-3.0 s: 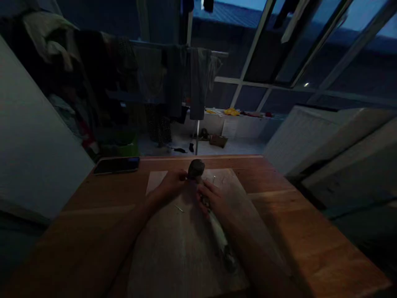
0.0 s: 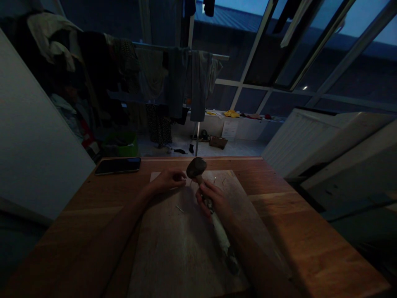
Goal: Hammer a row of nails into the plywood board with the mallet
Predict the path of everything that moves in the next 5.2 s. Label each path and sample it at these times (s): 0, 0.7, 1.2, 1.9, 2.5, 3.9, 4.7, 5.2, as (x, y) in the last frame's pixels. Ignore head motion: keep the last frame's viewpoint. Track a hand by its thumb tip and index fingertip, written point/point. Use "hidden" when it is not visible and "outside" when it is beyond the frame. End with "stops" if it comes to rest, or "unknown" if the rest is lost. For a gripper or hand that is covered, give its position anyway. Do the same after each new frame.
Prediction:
mallet with white handle: (213, 215) (234, 207) (230, 207) (204, 210) (201, 217) (203, 214) (197, 217) (194, 220)
steel nail: (180, 209) (180, 209) (180, 209) (180, 209) (180, 209) hidden (171, 183) hidden
left hand: (185, 183)/(186, 179) (221, 218)/(219, 221) (179, 178)/(180, 176) (179, 181)/(181, 180) (179, 181)/(181, 176) (169, 185)/(168, 189) (172, 183)/(173, 184) (173, 183)/(176, 184)
right hand: (201, 184)/(195, 182) (230, 173)/(221, 169) (224, 176)/(216, 171) (193, 180)/(188, 178) (185, 187)/(182, 187) (190, 184)/(187, 182) (182, 188)/(177, 185) (177, 191)/(175, 192)

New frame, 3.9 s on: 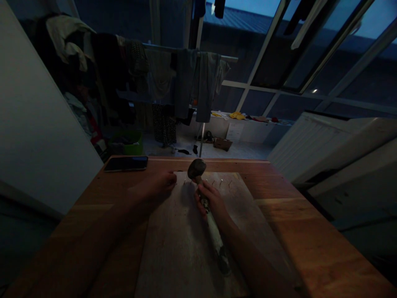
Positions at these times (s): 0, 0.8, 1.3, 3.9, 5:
mallet with white handle: (209, 215) (203, 218) (200, 220) (238, 226) (238, 226)
steel nail: hidden (177, 183) hidden (194, 182) hidden
left hand: (175, 185)/(174, 188) (178, 182)/(179, 183) (179, 183)/(181, 184) (181, 206)/(184, 200) (200, 180)/(202, 178)
right hand: (197, 184)/(193, 182) (189, 188)/(184, 185) (184, 191)/(182, 192) (292, 231)/(289, 221) (229, 177)/(223, 175)

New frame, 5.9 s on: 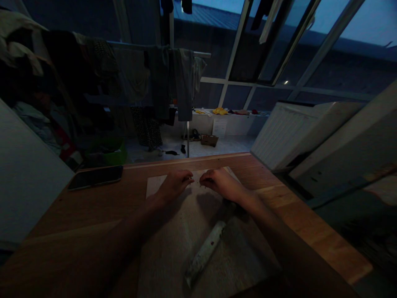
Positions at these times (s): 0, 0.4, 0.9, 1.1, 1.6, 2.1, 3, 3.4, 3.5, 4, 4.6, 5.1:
mallet with white handle: (220, 227) (220, 227) (220, 227) (220, 227) (220, 227) (220, 227) (250, 243) (249, 235) (250, 234) (258, 227) (243, 213) (242, 213)
plywood board: (197, 223) (197, 223) (199, 228) (180, 232) (105, 247) (176, 235) (194, 231) stops
left hand: (193, 181)/(195, 180) (184, 195)/(187, 182) (153, 223)/(160, 213) (133, 223)/(141, 217) (69, 224)/(72, 219) (136, 222)/(139, 215) (220, 235)/(228, 220) (215, 225)/(211, 219) (214, 226)/(211, 221) (213, 200)/(216, 203) (218, 183)/(224, 181) (219, 183)/(222, 178)
right hand: (204, 183)/(200, 188) (201, 191)/(194, 188) (257, 213)/(251, 205) (241, 218)/(234, 209) (185, 259)/(178, 233) (243, 235)/(236, 224) (243, 236)/(241, 229) (238, 222)/(235, 202) (238, 221)/(235, 203) (239, 207)/(234, 201) (228, 191)/(227, 187) (226, 189)/(226, 187)

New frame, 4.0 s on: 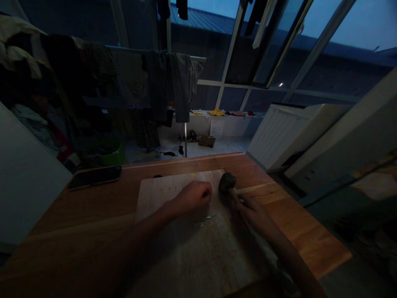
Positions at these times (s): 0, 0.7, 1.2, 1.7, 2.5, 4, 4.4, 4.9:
mallet with white handle: (249, 221) (236, 209) (235, 209) (235, 210) (237, 212) (235, 209) (233, 210) (232, 212)
left hand: (207, 197)/(210, 200) (213, 181)/(219, 179) (214, 181)/(217, 176) (214, 181)/(215, 178) (214, 181)/(216, 179) (207, 178)/(208, 178) (206, 181)/(210, 180) (206, 182)/(209, 177)
right hand: (232, 203)/(228, 198) (222, 189)/(221, 185) (220, 186)/(221, 185) unknown

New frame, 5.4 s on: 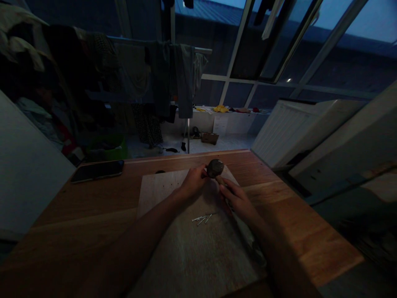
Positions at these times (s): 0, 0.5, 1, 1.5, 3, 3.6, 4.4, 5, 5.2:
mallet with white handle: (235, 213) (239, 206) (239, 206) (238, 207) (232, 213) (239, 207) (239, 207) (240, 210) (230, 210)
left hand: (210, 179)/(212, 173) (213, 216)/(210, 211) (205, 192)/(206, 193) (199, 181)/(202, 183) unknown
right hand: (218, 185)/(216, 186) (226, 179)/(228, 185) (226, 180)/(228, 185) (225, 180)/(227, 184) (214, 188)/(212, 188) (226, 180)/(228, 188) (227, 180)/(229, 188) (221, 180)/(221, 186) (212, 181)/(211, 184)

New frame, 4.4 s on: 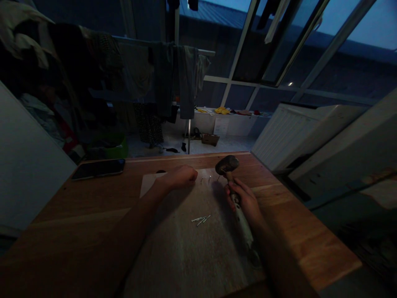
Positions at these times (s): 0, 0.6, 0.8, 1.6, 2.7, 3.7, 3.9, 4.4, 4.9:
mallet with white handle: (238, 209) (239, 212) (230, 211) (220, 219) (227, 210) (229, 207) (227, 209) (225, 212) (216, 218)
left hand: (189, 182)/(191, 185) (193, 183)/(194, 183) (193, 183)/(194, 182) (195, 184)/(197, 183) (209, 216)/(204, 213) (202, 205)/(200, 204) (183, 185)/(185, 185) (184, 183)/(186, 186) (187, 183)/(186, 183)
right hand: (227, 182)/(228, 190) (222, 182)/(222, 188) (212, 182)/(211, 185) (202, 190)/(198, 187) (218, 181)/(217, 186) (221, 179)/(221, 187) (218, 181)/(216, 184) (215, 182)/(215, 187) (199, 188)/(197, 188)

